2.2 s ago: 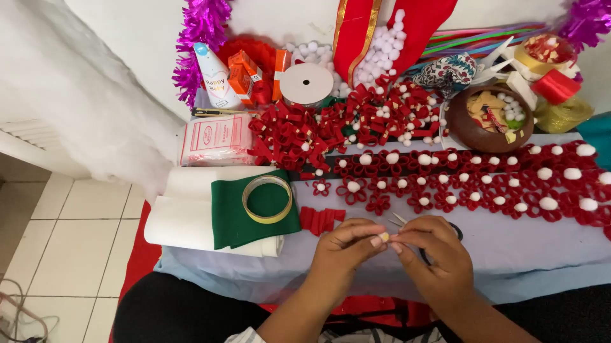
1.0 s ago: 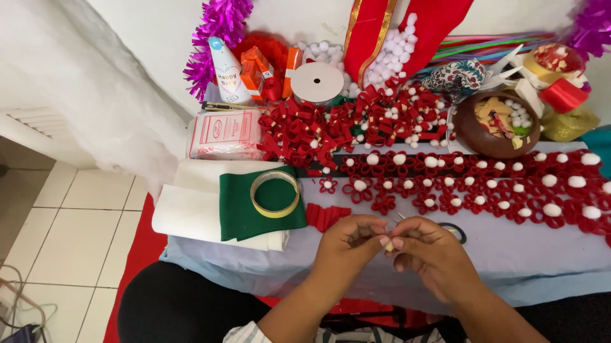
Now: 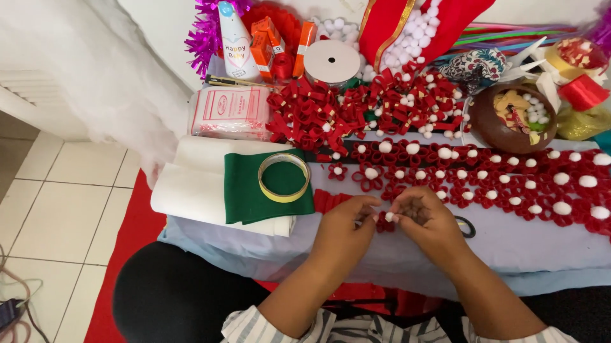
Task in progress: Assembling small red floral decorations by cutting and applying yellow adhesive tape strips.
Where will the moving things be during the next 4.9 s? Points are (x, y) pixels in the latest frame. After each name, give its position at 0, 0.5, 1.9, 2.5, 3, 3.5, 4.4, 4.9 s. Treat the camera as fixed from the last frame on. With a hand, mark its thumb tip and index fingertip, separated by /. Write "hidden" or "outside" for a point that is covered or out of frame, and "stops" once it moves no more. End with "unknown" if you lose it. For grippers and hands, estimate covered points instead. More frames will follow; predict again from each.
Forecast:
left hand: (373, 217)/(379, 204) (377, 221)/(379, 200) (369, 215)/(380, 199) (356, 211)/(365, 199) (358, 211)/(366, 202) (358, 212)/(366, 203) (373, 234)/(370, 213) (371, 222)/(375, 211)
right hand: (394, 219)/(397, 201) (395, 230)/(397, 211) (400, 213)/(404, 208) (390, 220)/(384, 216) (388, 220)/(379, 218) (387, 221)/(378, 220) (401, 225)/(396, 209) (394, 234)/(390, 210)

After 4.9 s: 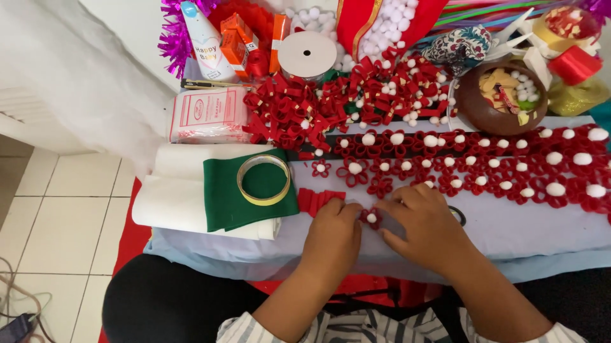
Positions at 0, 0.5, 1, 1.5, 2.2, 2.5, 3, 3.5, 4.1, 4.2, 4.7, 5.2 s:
left hand: (356, 219)/(360, 208) (359, 219)/(371, 201) (368, 231)/(372, 201) (373, 228)/(369, 210) (367, 219)/(370, 220) (367, 218)/(370, 222) (366, 219)/(367, 220) (371, 224)/(367, 219) (368, 221)/(368, 221) stops
right hand: (382, 229)/(377, 205) (377, 230)/(381, 206) (380, 227)/(381, 209) (379, 211)/(376, 206) stops

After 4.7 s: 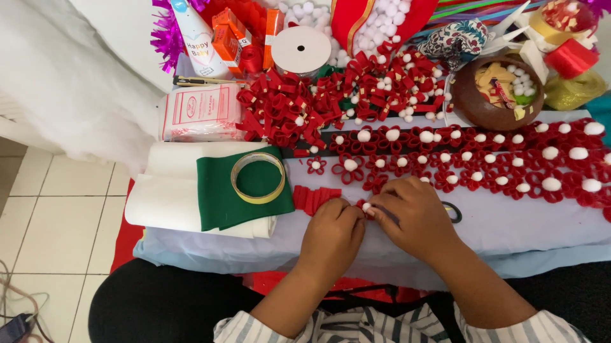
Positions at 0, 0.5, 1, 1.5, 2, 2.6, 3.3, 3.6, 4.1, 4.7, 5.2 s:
small white pom-pom: (367, 207) (366, 206) (366, 206) (366, 206) (365, 207) (362, 209) (363, 211) (363, 211) (363, 211) (361, 212) (357, 197)
small red felt flower: (366, 210) (365, 209) (366, 209) (365, 209) (362, 209) (361, 210) (362, 212) (362, 212) (362, 212) (360, 213) (354, 199)
left hand: (360, 216)/(361, 216) (359, 215)/(361, 214) (359, 214)/(362, 209) (359, 214)/(359, 206) (357, 217)/(355, 204) (350, 209)/(358, 197) (366, 227)/(361, 191) (361, 221)/(362, 185) (354, 229)/(362, 186) (299, 205)/(306, 191) (314, 211)/(314, 204)
right hand: (369, 207)/(370, 202) (370, 205)/(371, 202) (371, 206)/(371, 203) (368, 207)/(372, 204) (370, 209)/(371, 200) (376, 209)/(375, 203) (374, 216)/(374, 199) (374, 216)/(373, 204) (381, 216)/(380, 199) (364, 217)/(372, 206) (365, 202)/(369, 194)

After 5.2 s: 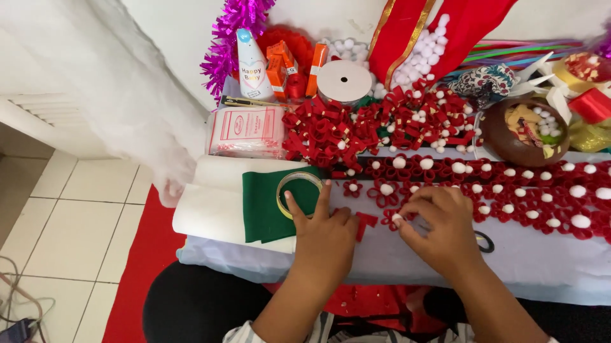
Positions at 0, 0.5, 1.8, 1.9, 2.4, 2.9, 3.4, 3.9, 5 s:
small white pom-pom: (396, 218) (352, 201) stops
small red felt flower: (392, 220) (349, 203) stops
left hand: (351, 229)/(350, 223) (349, 243)/(354, 234) (331, 200)/(338, 183) (327, 197)/(336, 180) (325, 196)/(329, 176) (326, 197)/(329, 177) (326, 195)/(329, 177) (327, 195)/(330, 177) (326, 196)/(323, 181)
right hand: (400, 224)/(404, 216) (354, 205)/(359, 200) (368, 193)/(374, 193) (360, 189)/(364, 183) (361, 184)/(364, 180) (385, 184)/(380, 178) (380, 181)/(371, 175) (379, 179)/(372, 177) (405, 257)/(398, 247)

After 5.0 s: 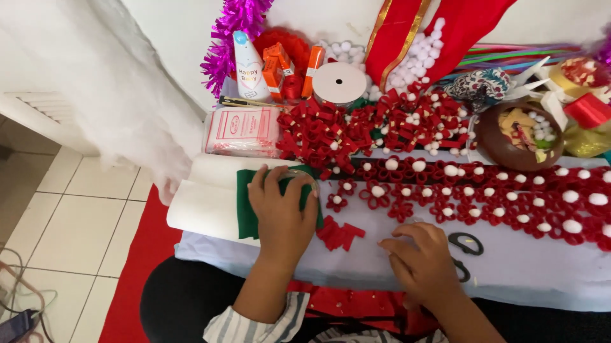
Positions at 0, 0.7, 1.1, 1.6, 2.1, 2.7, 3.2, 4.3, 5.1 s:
short red felt strip: hidden hidden hidden hidden (384, 241) (392, 243) (395, 244) (389, 227) (389, 227)
roll of yellow tape: (295, 190) (295, 190) (295, 190) (295, 190) (295, 190) (295, 190) (295, 190) (286, 192) (380, 244)
black-handled scissors: (452, 251) (452, 251) (452, 251) (452, 251) (452, 251) (452, 251) (452, 251) (441, 242) (438, 254)
left hand: (312, 194)/(309, 179) (368, 227)/(352, 200) (370, 228)/(353, 204) (361, 241)/(364, 228) (379, 249)/(383, 229) (385, 252)/(389, 229) (396, 260)/(396, 239) (299, 221)/(309, 200) (380, 255)/(384, 236)
right hand: (391, 257)/(384, 247) (390, 258)/(382, 250) (391, 257)/(383, 250) (393, 258)/(384, 250) (392, 251)/(393, 232) (402, 246)/(405, 239) (400, 246)/(402, 240) (454, 257)/(448, 234) (454, 274)/(437, 248)

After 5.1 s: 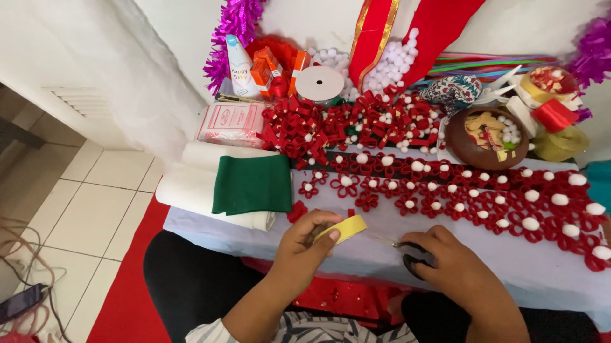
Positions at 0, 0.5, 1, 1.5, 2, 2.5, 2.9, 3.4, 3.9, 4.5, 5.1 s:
roll of yellow tape: (341, 232) (378, 247) (386, 245) (385, 251) (377, 261) (360, 260) (353, 260) (350, 261) (349, 274) (357, 304) (348, 292)
black-handled scissors: (403, 250) (455, 244) (439, 247) (425, 245) (426, 245) (416, 263) (401, 261) (403, 260) (400, 285) (393, 252) (402, 267)
left hand: (335, 238)/(340, 221) (374, 270)/(378, 246) (387, 275)/(394, 260) (386, 281)/(398, 272) (387, 281)/(395, 275) (365, 285)/(371, 275) (362, 288)/(369, 280) (366, 285)/(375, 262) (366, 298)/(372, 262) (369, 305)/(386, 274) (356, 289)/(374, 262)
right hand: (416, 269)/(403, 244) (419, 256)/(457, 220) (409, 251)/(435, 227) (407, 255)/(425, 229) (405, 260)/(426, 222) (395, 268)/(420, 238) (386, 269)/(405, 245) (389, 268)/(406, 240) (393, 293)/(398, 265) (400, 274)/(389, 236) (391, 286)/(400, 251)

